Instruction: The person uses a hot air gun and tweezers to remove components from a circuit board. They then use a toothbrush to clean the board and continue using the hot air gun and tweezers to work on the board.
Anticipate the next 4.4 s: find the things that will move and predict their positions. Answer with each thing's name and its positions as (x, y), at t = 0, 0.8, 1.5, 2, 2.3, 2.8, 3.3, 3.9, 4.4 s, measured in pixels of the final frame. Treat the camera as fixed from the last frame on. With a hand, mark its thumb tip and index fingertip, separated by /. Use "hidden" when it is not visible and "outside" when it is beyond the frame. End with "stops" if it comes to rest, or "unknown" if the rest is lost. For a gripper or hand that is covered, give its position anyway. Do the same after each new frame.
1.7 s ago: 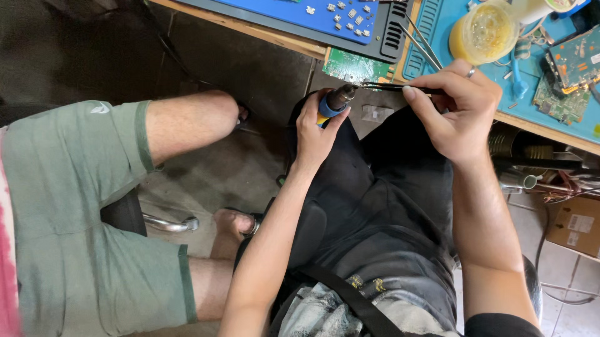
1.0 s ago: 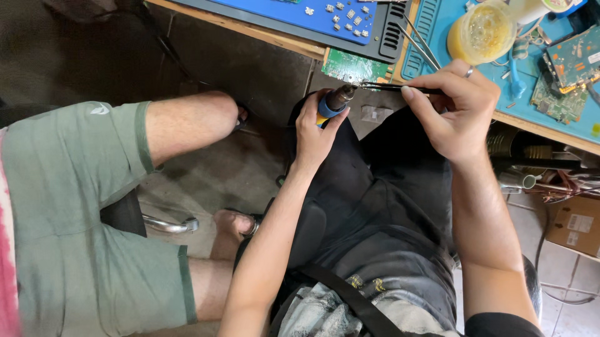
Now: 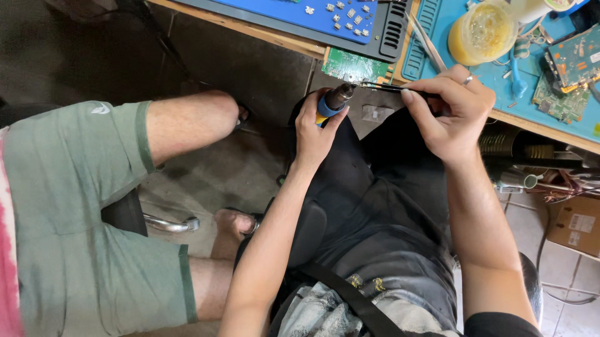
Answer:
black tweezers: (397, 89) (401, 90) (417, 137) (374, 148) (374, 152) (371, 151) (364, 134) stops
right hand: (409, 93)/(412, 92) (412, 95)/(415, 93) (423, 150)/(407, 154) (372, 162)/(367, 158) (373, 160)/(369, 164) (372, 155)/(368, 162) (364, 138)/(361, 147) (362, 132)/(359, 140) (362, 131)/(360, 140)

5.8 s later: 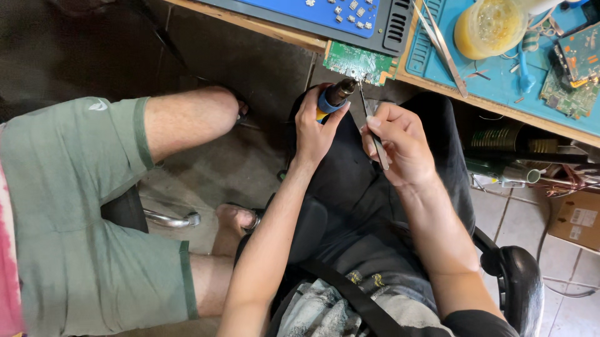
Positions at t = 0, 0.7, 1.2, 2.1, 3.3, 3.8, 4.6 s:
black tweezers: (372, 126) (376, 126) (376, 126) (375, 127) (404, 127) (397, 136) (401, 153)
tiny silver connector: hidden hidden (361, 78) (361, 78) (394, 73) (385, 86) (405, 121)
right hand: (370, 124)/(368, 133) (375, 122)/(373, 134) (375, 125)/(375, 135) (376, 126)/(371, 134) (400, 126)/(401, 139) (396, 138)/(396, 148) (387, 161)/(399, 173)

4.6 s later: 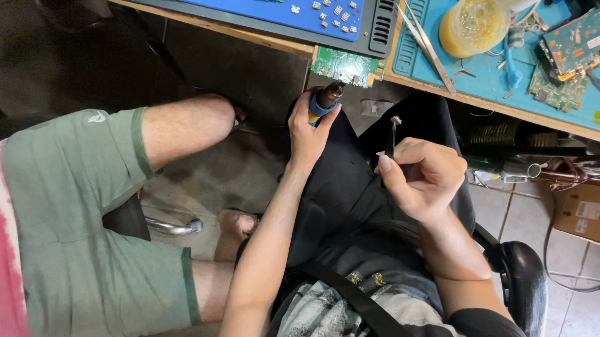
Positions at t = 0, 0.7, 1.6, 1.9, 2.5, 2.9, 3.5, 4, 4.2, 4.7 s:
hot air gun with blue and yellow handle: (323, 101) (323, 101) (325, 98) (324, 97) (323, 98) (319, 101) (319, 113) (322, 111) (326, 110) (325, 106)
black tweezers: (391, 152) (397, 180) (401, 20) outside (395, 2) (457, 114) (411, 179) (440, 142) (422, 108) (401, 88)
tiny silver connector: (396, 120) (395, 167) outside outside hidden hidden hidden hidden hidden hidden
right hand: (377, 160)/(390, 171) (389, 180)/(397, 189) (388, 20)/(413, 31) (368, 3)/(398, 12) (384, 3)/(397, 20) (452, 106)/(465, 125) (408, 189)/(408, 191) (452, 148)/(457, 146) (429, 114)/(431, 109) (403, 91)/(408, 88)

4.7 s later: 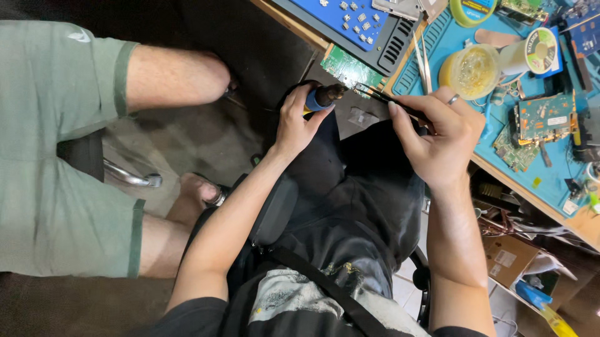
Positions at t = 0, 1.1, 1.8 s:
black tweezers: (394, 103) (395, 103) (408, 106)
right hand: (395, 107)/(400, 105) (397, 108)/(399, 105) (409, 115)/(414, 111)

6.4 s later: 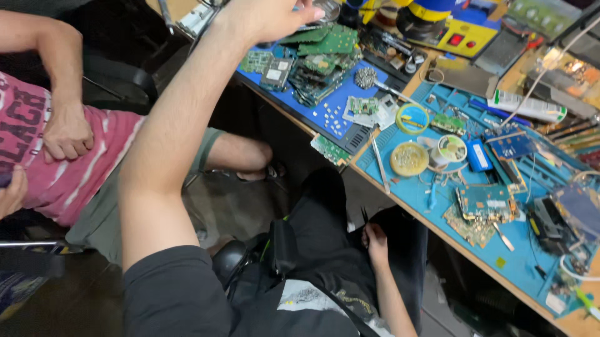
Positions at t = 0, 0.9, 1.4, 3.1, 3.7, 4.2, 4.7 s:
black tweezers: (366, 220) (357, 232) (358, 233) (339, 178) (344, 168) (340, 170) (341, 176)
left hand: (320, 34)/(302, 32) (315, 142)/(312, 151) (317, 144)/(314, 149) (347, 85)/(344, 79) unknown
right hand: (368, 225)/(365, 235) (356, 235)/(355, 242) (357, 234)/(354, 241) (341, 184)/(340, 195) (343, 172)/(341, 177) (338, 176)/(337, 183) (339, 183)/(340, 189)

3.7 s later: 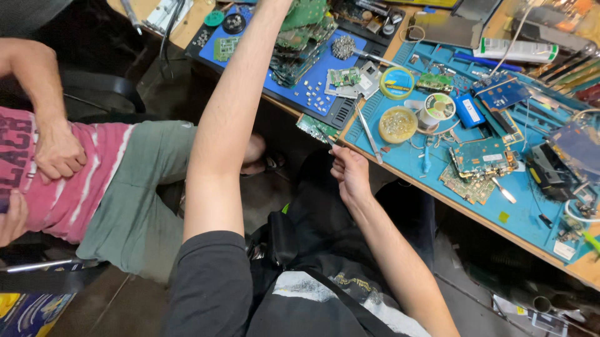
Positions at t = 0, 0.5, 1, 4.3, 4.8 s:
black tweezers: (334, 148) (330, 150) (332, 156) (495, 252) (436, 250)
right hand: (333, 152)/(332, 158) (329, 157)/(329, 164) (331, 163)/(333, 170) (499, 271)/(493, 280) (441, 266)/(439, 272)

